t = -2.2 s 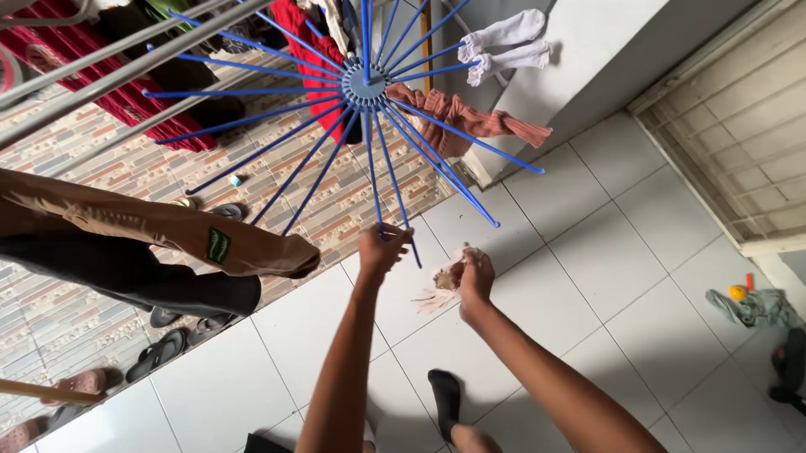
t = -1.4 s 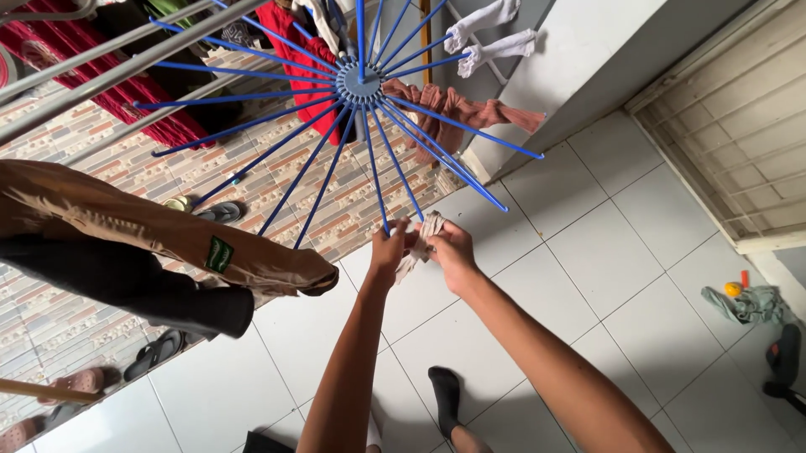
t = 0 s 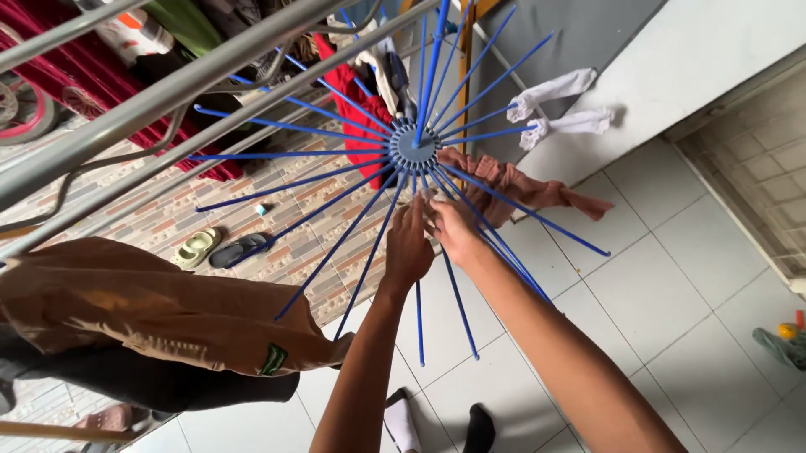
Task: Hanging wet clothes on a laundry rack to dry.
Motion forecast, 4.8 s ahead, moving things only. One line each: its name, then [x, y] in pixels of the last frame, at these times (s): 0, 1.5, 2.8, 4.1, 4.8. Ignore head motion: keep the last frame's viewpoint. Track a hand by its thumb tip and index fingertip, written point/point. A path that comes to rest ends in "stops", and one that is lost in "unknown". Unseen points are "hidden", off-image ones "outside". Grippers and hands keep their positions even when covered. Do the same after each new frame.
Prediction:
long beige cloth: [428, 211] [361, 355] stops
left hand: [421, 236]/[418, 198] outside/[284, 451] outside outside outside
right hand: [431, 202]/[426, 198] outside/[343, 406] outside outside outside

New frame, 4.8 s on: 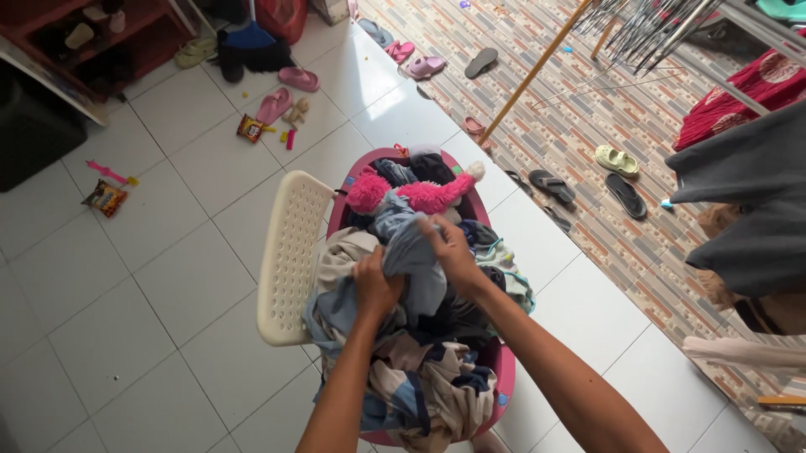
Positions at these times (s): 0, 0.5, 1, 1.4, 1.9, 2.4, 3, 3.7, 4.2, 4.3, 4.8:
light blue garment: [413, 252] [461, 240] [525, 299] [521, 279] [465, 277] [437, 281] [442, 264] [426, 211] stops
black patterned shorts: hidden hidden [514, 246] [493, 244] [360, 266] [341, 252] [365, 280] [356, 218] [350, 230] [351, 236] [387, 276]
left hand: [408, 273]/[388, 245] [442, 205]/[454, 205] [495, 257]/[494, 234] [457, 249]/[454, 213] [334, 263]/[341, 252] [311, 270]/[316, 267] [358, 276]/[346, 271] [319, 224]/[340, 211] [278, 224]/[288, 208] [336, 234]/[274, 241] [344, 263]/[344, 243]
right hand: [423, 224]/[418, 234] [489, 235]/[474, 225] [619, 237]/[557, 220] [593, 239]/[543, 222] [541, 237]/[513, 225] [491, 234]/[487, 253] [504, 204]/[469, 214] [390, 239]/[391, 257] [426, 240]/[421, 238] [414, 236]/[410, 229] [448, 235]/[444, 230]

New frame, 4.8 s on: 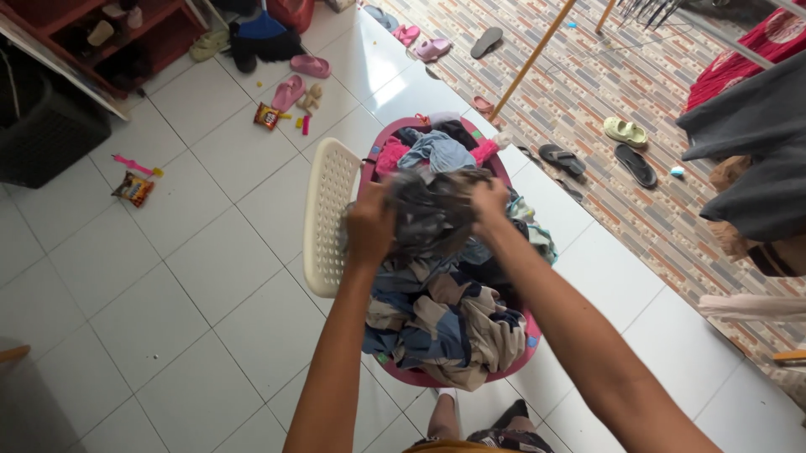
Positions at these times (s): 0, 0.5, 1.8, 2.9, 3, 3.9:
black patterned shorts: [426, 216] [363, 177] [602, 283] outside outside outside
left hand: [391, 196]/[390, 178] [286, 127]/[317, 117] [577, 203]/[547, 201] outside outside outside
right hand: [478, 181]/[473, 177] [483, 220]/[488, 215] [620, 296]/[641, 235] outside outside outside

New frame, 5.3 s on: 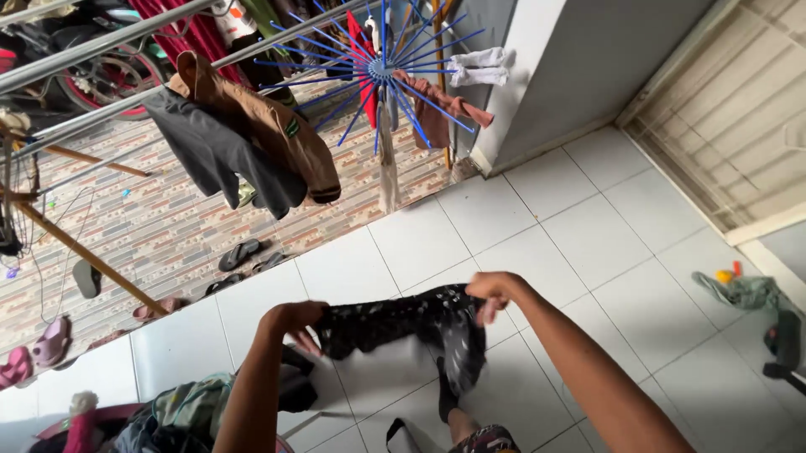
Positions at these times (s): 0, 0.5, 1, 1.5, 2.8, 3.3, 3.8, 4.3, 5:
black patterned shorts: [403, 321] [375, 154] [336, 263] [372, 306] [378, 285] [393, 279] [400, 237] [412, 250] [411, 250]
left hand: [324, 315]/[331, 302] [280, 266]/[296, 239] [245, 262]/[225, 219] [310, 280]/[307, 283] [352, 253]/[357, 251] [387, 252]/[378, 252] [376, 206]/[382, 205] [382, 210]/[399, 216] [387, 225]/[394, 221]
right hand: [472, 292]/[469, 295] [458, 240]/[431, 203] [433, 229]/[421, 177] [415, 284]/[410, 280] [388, 241]/[378, 236] [408, 233]/[399, 238] [397, 230]/[396, 222] [416, 201]/[408, 205] [423, 208]/[413, 217]

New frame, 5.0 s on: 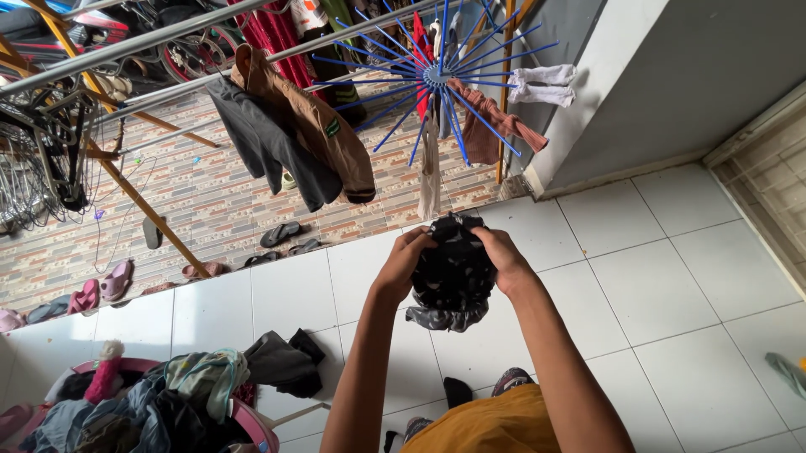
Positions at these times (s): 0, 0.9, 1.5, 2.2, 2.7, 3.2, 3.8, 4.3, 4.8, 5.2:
black patterned shorts: [451, 271] [468, 257] [459, 266] [438, 268] [467, 264] [452, 247] [453, 266] [465, 257] [471, 259] [452, 260]
left hand: [432, 240]/[440, 237] [462, 249]/[453, 238] [444, 207]/[447, 218] [425, 205]/[429, 218] [436, 223]/[435, 238] [405, 227]/[424, 223] [448, 241]/[416, 209] [414, 241]/[426, 248] [448, 287]/[436, 254] [426, 250]/[421, 253]
right hand: [473, 229]/[461, 236] [486, 202]/[472, 210] [480, 207]/[504, 247] [456, 234]/[454, 232] [474, 212]/[466, 215] [503, 225]/[496, 230] [488, 205]/[473, 215] [477, 259]/[476, 220] [534, 195]/[511, 194] [484, 237]/[511, 202]

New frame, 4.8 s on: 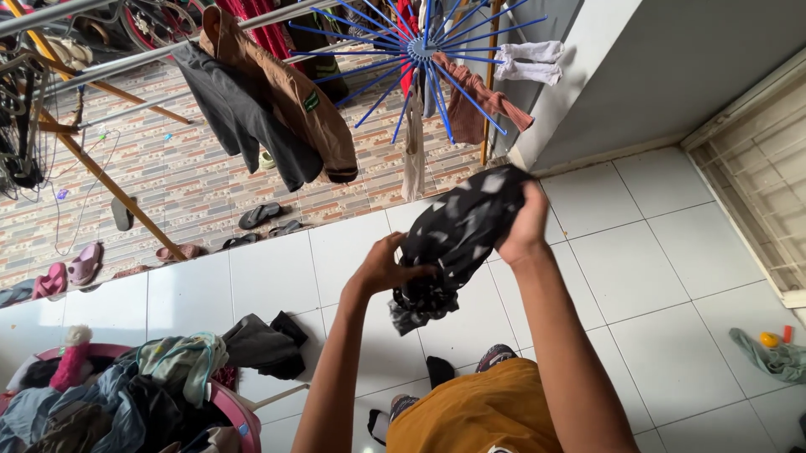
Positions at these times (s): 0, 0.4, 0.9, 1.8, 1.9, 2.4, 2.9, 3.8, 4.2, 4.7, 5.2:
black patterned shorts: [453, 242] [435, 243] [436, 241] [420, 267] [419, 267] [442, 265] [450, 253] [391, 254] [415, 263] [448, 266] [423, 264]
left hand: [431, 269]/[419, 238] [409, 233]/[405, 237] [401, 225]/[401, 212] [423, 227]/[427, 234] [410, 229]/[418, 237] [400, 237]/[391, 237] [434, 239]/[430, 244] [370, 206]/[378, 216] [373, 217]/[381, 227] [429, 240]/[427, 252] [378, 204]/[380, 237]
right hand: [515, 177]/[493, 176] [466, 219]/[493, 184] [445, 218]/[445, 218] [433, 247]/[437, 228] [433, 236]/[435, 239] [464, 204]/[460, 225] [472, 200]/[467, 204] [468, 209]/[462, 226] [429, 235]/[437, 247] [475, 195]/[452, 213] [460, 228]/[464, 232]

